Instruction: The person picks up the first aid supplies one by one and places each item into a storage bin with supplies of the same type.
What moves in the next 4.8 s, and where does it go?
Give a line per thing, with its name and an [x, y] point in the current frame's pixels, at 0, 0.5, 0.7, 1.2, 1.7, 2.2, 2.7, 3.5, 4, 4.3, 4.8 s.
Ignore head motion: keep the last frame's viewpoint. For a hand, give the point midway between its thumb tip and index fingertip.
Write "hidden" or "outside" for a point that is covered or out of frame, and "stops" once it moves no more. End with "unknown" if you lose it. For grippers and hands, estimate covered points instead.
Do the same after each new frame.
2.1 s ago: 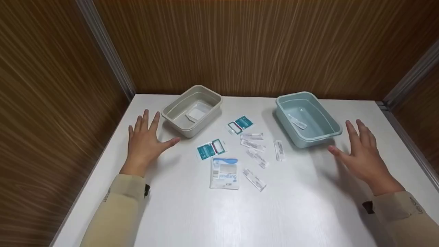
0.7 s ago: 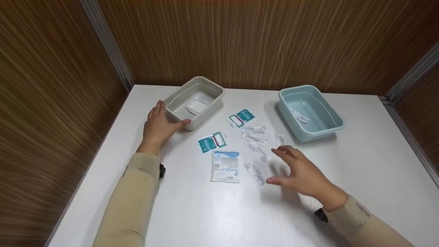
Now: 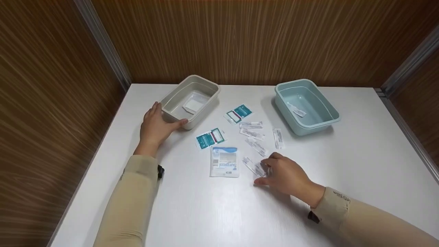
narrow white sealed packet: [254, 167] [254, 167] [255, 168] [263, 167] [288, 122] [317, 99] [304, 117] stops
left hand: [177, 109] [174, 113] [174, 113] [172, 114] [169, 112] stops
right hand: [263, 175] [264, 174] [265, 174] [276, 171] [300, 129] [325, 105] [326, 106] [315, 105] [294, 123] [285, 132] [282, 141]

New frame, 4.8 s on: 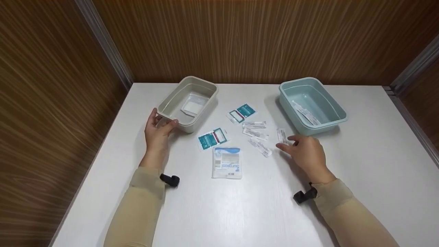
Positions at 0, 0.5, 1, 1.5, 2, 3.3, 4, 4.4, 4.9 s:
narrow white sealed packet: [283, 137] [283, 138] [282, 135] [298, 116] [332, 97] [314, 117] stops
narrow white sealed packet: [260, 147] [260, 147] [260, 147] [260, 147] [260, 147] [260, 147] [260, 147] [261, 147] [269, 131]
right hand: [287, 141] [289, 144] [289, 140] [303, 122] [336, 101] [282, 134] [271, 151] [271, 150] [281, 137]

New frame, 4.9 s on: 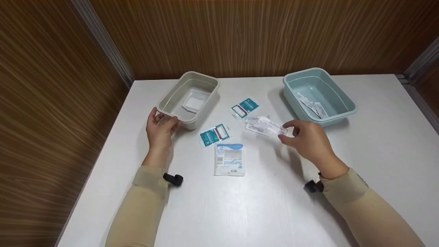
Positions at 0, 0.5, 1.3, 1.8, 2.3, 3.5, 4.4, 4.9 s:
narrow white sealed packet: [272, 126] [309, 100] [330, 82] [320, 107] stops
right hand: [285, 131] [319, 108] [342, 85] [334, 86] [310, 87] [271, 126] [273, 130] [269, 131]

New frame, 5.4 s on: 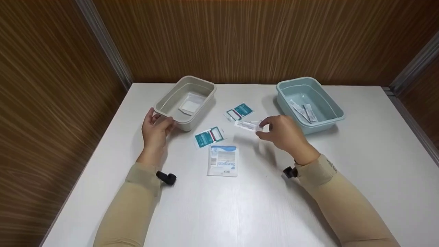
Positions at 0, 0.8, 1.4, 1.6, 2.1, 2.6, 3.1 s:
narrow white sealed packet: [249, 126] [290, 95] [307, 93] [309, 93] [311, 112] hidden hidden
right hand: [263, 130] [303, 104] [319, 101] [319, 101] [316, 101] [294, 103] unknown

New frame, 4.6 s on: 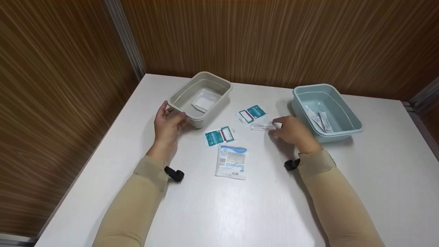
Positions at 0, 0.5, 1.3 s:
narrow white sealed packet: [264, 126] [264, 127] [266, 114]
right hand: [274, 126] [275, 130] [280, 117]

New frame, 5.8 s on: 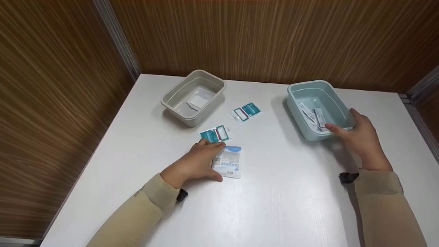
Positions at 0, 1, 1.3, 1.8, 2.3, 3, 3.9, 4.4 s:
white and blue surgical gauze packet: [227, 162] [221, 147] [211, 132] [187, 101] [185, 93] [188, 105] stops
left hand: [228, 160] [222, 148] [210, 131] [189, 100] [186, 92] [188, 94] [210, 116] [214, 124]

